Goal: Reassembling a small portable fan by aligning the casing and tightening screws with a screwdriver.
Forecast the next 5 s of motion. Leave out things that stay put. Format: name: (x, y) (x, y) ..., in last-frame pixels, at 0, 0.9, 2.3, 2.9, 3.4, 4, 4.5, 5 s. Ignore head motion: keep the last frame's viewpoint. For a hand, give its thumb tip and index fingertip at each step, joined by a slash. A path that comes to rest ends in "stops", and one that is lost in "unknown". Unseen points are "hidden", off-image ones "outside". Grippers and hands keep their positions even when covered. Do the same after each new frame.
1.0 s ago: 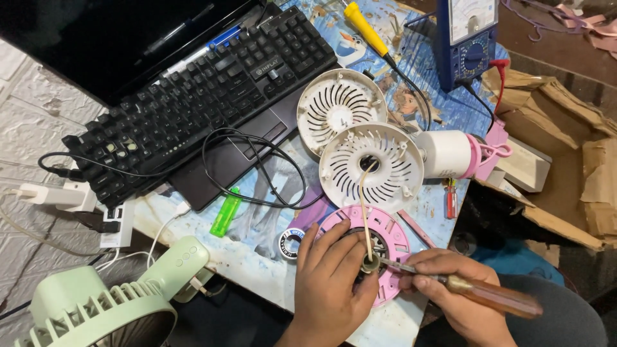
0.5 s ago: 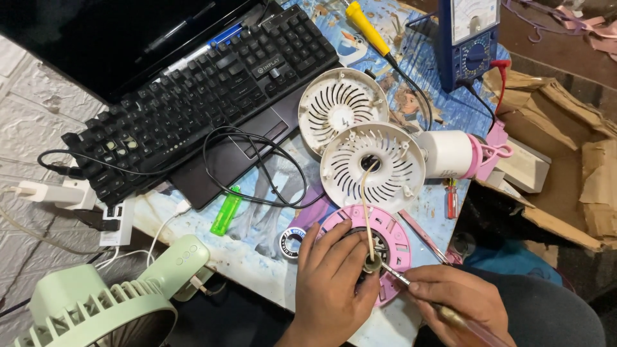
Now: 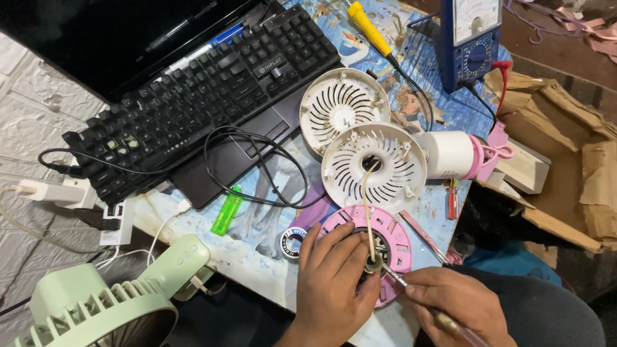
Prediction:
screwdriver with brown handle: (446, 322) (463, 293) (459, 264) (461, 274) (461, 278) (462, 287) (452, 314) (447, 313)
right hand: (415, 297)/(407, 296) (414, 281)/(414, 275) (432, 262)/(425, 261) (432, 272)/(429, 266) (432, 278)/(431, 267) (428, 283)/(428, 273) (421, 302)/(416, 285) (418, 306)/(417, 290)

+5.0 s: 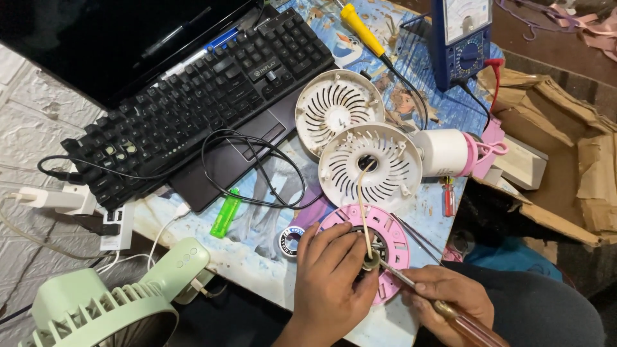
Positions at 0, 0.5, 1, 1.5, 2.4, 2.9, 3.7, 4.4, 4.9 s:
screwdriver with brown handle: (444, 309) (448, 300) (449, 297) (451, 294) (457, 282) (451, 288) (447, 283) (449, 273) (448, 272)
left hand: (374, 262)/(368, 244) (373, 264)/(367, 245) (374, 263)/(366, 246) (375, 263)/(368, 244) (376, 261)/(371, 244) (380, 263)/(373, 231) (380, 266)/(380, 230) (376, 266)/(378, 228) (376, 267)/(380, 221)
right hand: (416, 302)/(414, 287) (415, 294)/(418, 285) (419, 294)/(418, 280) (422, 296)/(422, 278) (425, 285)/(423, 271) (424, 272)/(404, 293) (431, 290)/(402, 265) (432, 280)/(403, 263) (435, 281)/(403, 260)

